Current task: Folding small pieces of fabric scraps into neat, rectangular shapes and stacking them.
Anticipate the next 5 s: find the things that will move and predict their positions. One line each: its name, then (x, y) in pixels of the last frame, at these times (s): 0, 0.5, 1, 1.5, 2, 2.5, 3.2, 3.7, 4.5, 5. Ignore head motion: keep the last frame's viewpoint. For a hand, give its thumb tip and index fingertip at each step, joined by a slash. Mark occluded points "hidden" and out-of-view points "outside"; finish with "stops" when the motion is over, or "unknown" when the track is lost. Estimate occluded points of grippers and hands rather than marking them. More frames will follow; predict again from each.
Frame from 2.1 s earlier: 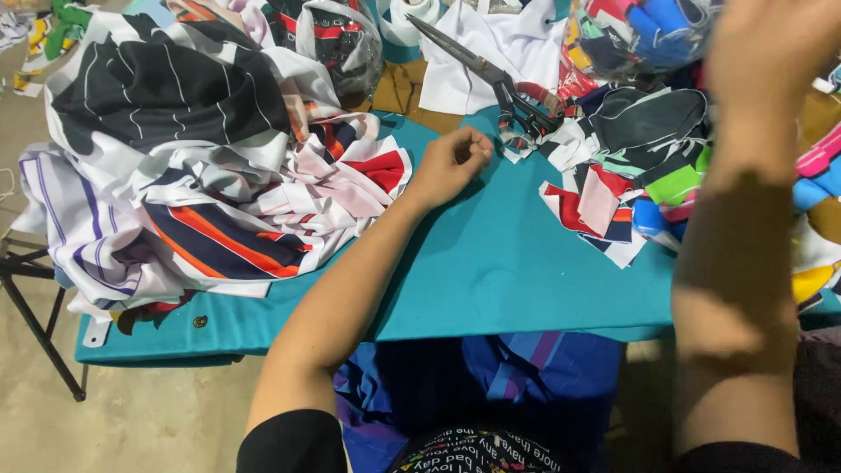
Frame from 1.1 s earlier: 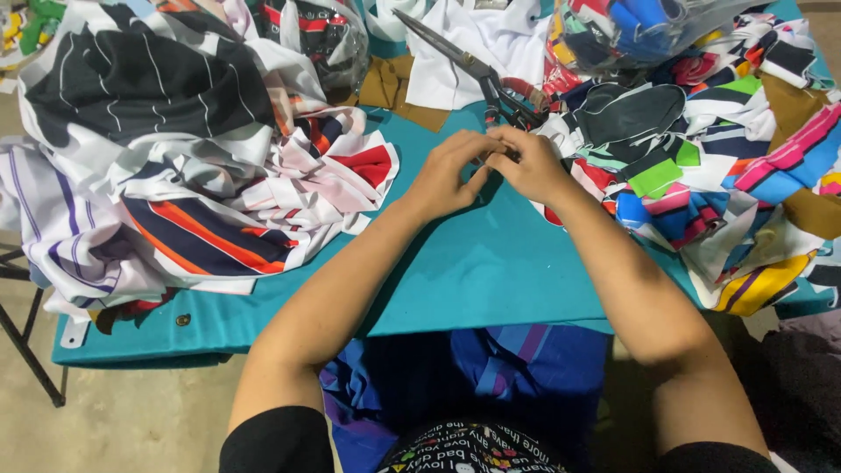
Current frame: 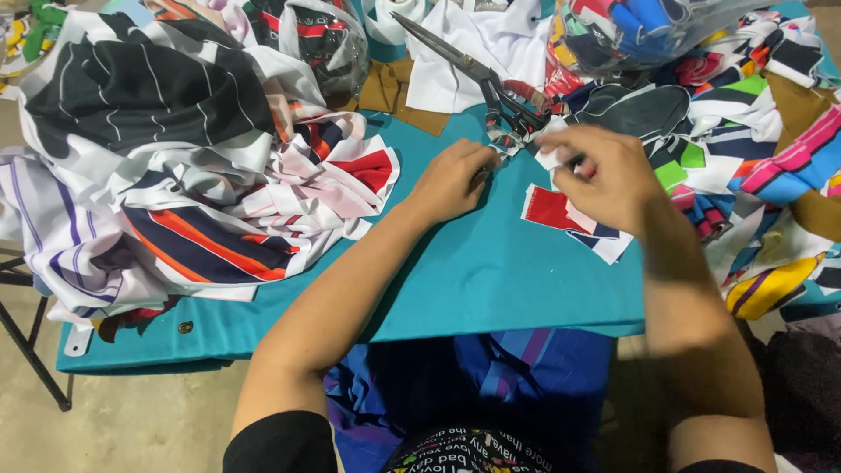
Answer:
dark grey fabric strip with white edges: (636, 110) (636, 110) (636, 110) (644, 118) (561, 120) (419, 134) (433, 151) (455, 153) (442, 180) (441, 176)
left hand: (482, 170)/(492, 171) (487, 173)/(496, 170) (510, 165)/(524, 157) (613, 137)/(630, 100) (514, 120)/(515, 117) (418, 140)/(416, 124) (430, 148)/(440, 121) (450, 179)/(439, 110) (422, 131)/(433, 150) (430, 142)/(434, 134)
right hand: (567, 172)/(545, 144) (649, 171)/(641, 164) (674, 167)/(636, 174) (633, 175)/(654, 185) (638, 165)/(646, 170) (614, 198)/(619, 191) (486, 133)/(462, 123) (462, 137)/(467, 163) (452, 188)/(437, 173) (452, 134)/(471, 144)

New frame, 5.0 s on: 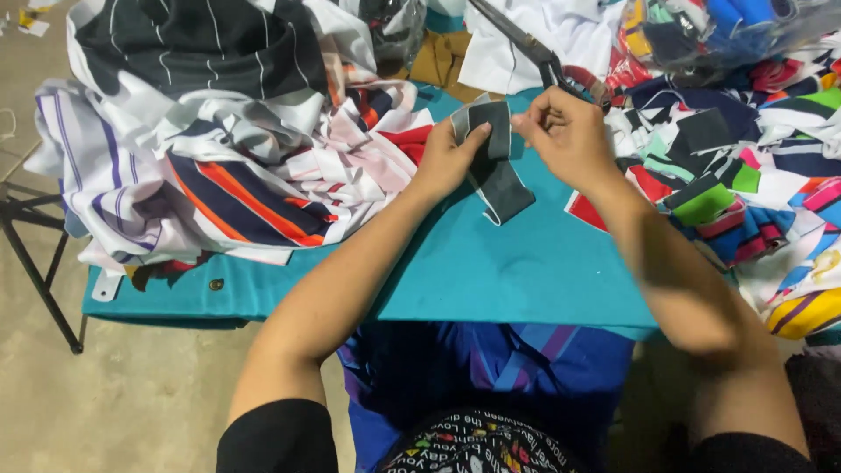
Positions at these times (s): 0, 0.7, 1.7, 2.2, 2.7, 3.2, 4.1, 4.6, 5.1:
dark grey fabric strip with white edges: (491, 160) (497, 163) (502, 159) (511, 159) (511, 161) (513, 164) (505, 171) stops
left hand: (488, 123)/(491, 116) (497, 125)/(505, 114) (484, 116)/(496, 126) (487, 119)/(498, 120) (487, 124)/(497, 115) (498, 125)/(502, 116) (496, 127)/(504, 121) (501, 125)/(507, 123) (497, 122)/(506, 116)
right hand: (515, 117)/(534, 130) (510, 127)/(510, 125) (526, 114)/(515, 120) (525, 114)/(517, 116) (519, 121)/(510, 118) (511, 129)/(505, 127) (501, 141)/(507, 131) (529, 139)/(547, 125) (506, 164)/(509, 141)

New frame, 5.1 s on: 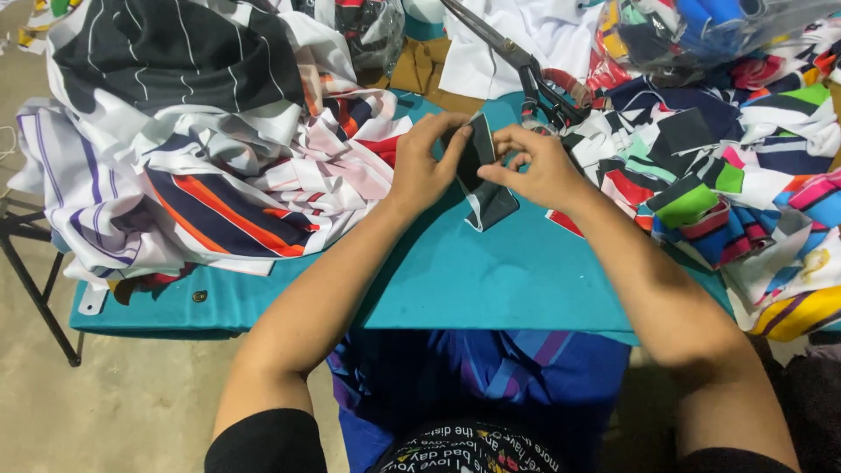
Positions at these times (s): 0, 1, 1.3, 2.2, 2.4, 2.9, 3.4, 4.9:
dark grey fabric strip with white edges: (482, 176) (458, 143) (462, 134) (476, 156) (482, 151) (478, 152) (497, 136) (461, 138)
left hand: (468, 128)/(475, 121) (396, 96)/(403, 90) (386, 95)/(393, 91) (479, 145)/(484, 139) (471, 148)/(474, 131) (359, 115)/(358, 107) (463, 132)/(472, 142) (418, 101)/(426, 115)
right hand: (482, 169)/(484, 146) (486, 166)/(491, 190) (518, 160)/(543, 169) (464, 144)/(460, 142) (479, 139)/(478, 143) (478, 145)/(464, 138) (499, 115)/(494, 125) (489, 145)/(483, 123)

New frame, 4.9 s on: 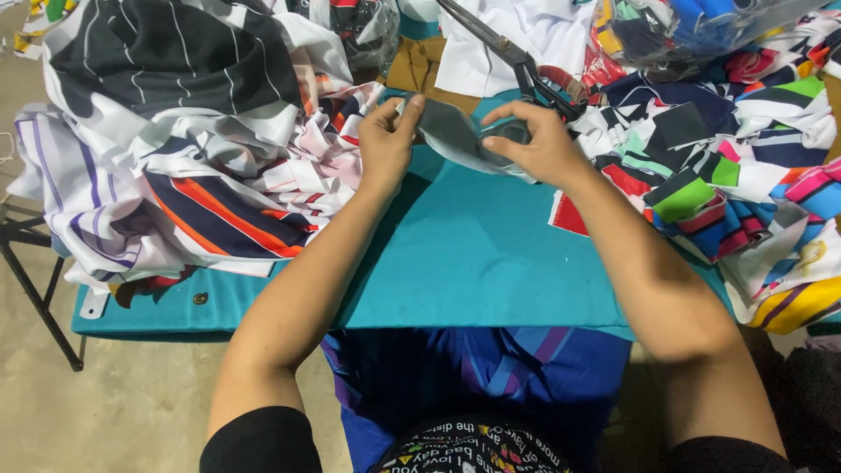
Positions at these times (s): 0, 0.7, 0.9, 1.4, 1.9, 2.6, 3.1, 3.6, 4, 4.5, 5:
dark grey fabric strip with white edges: (460, 137) (476, 135) (473, 131) (475, 129) (486, 132) (516, 114) (533, 133) (529, 120) (529, 131) (483, 149) (466, 156)
left hand: (417, 99)/(425, 113) (397, 92)/(407, 97) (396, 93)/(407, 103) (391, 92)/(400, 93) (409, 99)/(415, 100) (429, 106)/(426, 112) (459, 134)/(454, 127) (450, 125)/(440, 131) (459, 132)/(449, 144) (464, 135)/(451, 150) (461, 140)/(459, 143)
right hand: (488, 143)/(482, 121) (548, 146)/(544, 150) (549, 153)/(545, 159) (545, 147)/(546, 158) (553, 150)/(555, 122) (598, 108)/(603, 111) (611, 103)/(610, 111) (619, 99)/(614, 106) (610, 100)/(609, 95) (485, 123)/(488, 124) (489, 170)/(479, 158)

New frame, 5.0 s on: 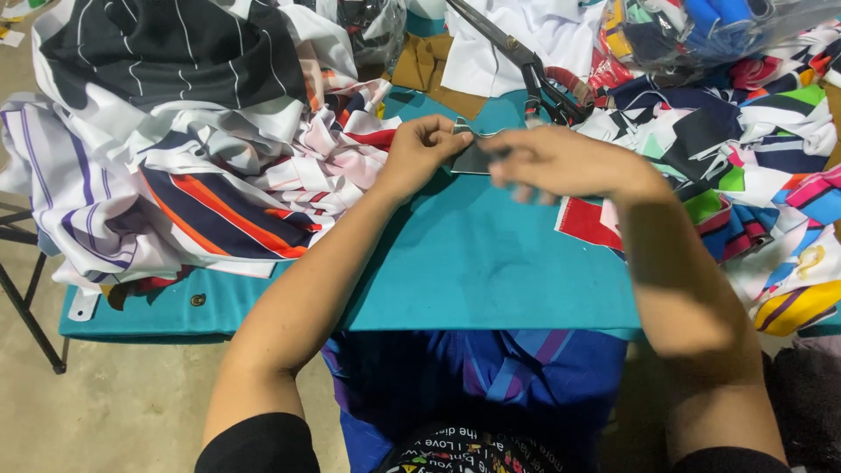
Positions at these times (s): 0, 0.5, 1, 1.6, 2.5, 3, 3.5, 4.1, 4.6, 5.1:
dark grey fabric strip with white edges: (474, 154) (499, 162) (507, 166) (494, 161) (491, 159) (492, 149) (487, 149) (491, 144) (492, 143) (490, 152)
left hand: (468, 137)/(467, 140) (492, 161)/(496, 151) (498, 168)/(517, 151) (482, 167)/(494, 127) (470, 154)/(479, 147) (464, 144)/(470, 140) (460, 137)/(466, 133) (456, 138)/(463, 136) (459, 142)/(461, 141) (469, 147)/(469, 150)
right hand: (501, 168)/(488, 156) (525, 117)/(521, 124) (497, 167)/(495, 163) (500, 155)/(499, 148) (500, 154)/(501, 151) (509, 144)/(507, 144) (512, 149)/(511, 142) (518, 137)/(515, 131) (525, 132)/(522, 129) (512, 134)/(514, 129)

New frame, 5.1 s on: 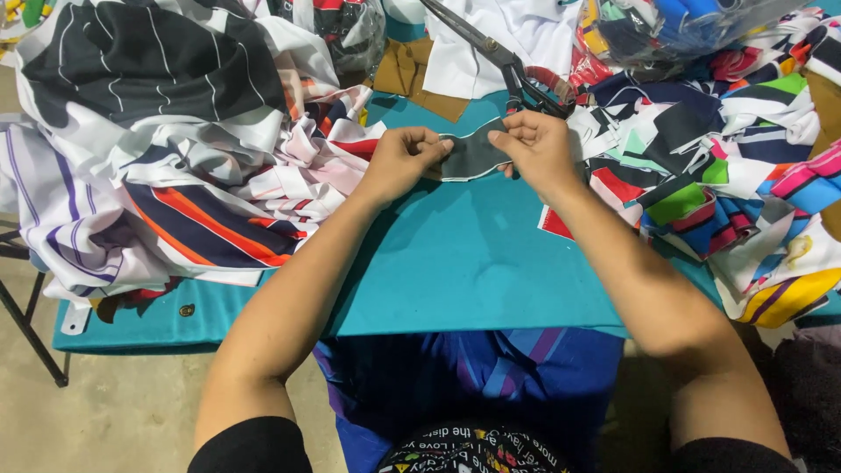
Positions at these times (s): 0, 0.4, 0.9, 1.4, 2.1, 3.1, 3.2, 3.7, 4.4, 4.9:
dark grey fabric strip with white edges: (472, 154) (454, 158) (456, 164) (473, 156) (473, 177) (465, 162) (465, 161) (466, 162) (467, 157) (468, 154)
left hand: (450, 150)/(451, 152) (451, 147)/(450, 153) (454, 156)/(450, 156) (468, 168)/(470, 143) (467, 172)/(473, 156) (456, 161)/(459, 152) (454, 157)/(458, 149) (447, 149)/(458, 152) (457, 168)/(458, 148) (455, 153)/(459, 144)
right hand: (493, 135)/(495, 130) (470, 158)/(467, 146) (477, 155)/(472, 134) (479, 160)/(477, 159) (478, 168)/(467, 154) (476, 161)/(461, 148) (480, 158)/(462, 147) (485, 156)/(465, 154) (467, 167)/(460, 151) (469, 154)/(467, 147)

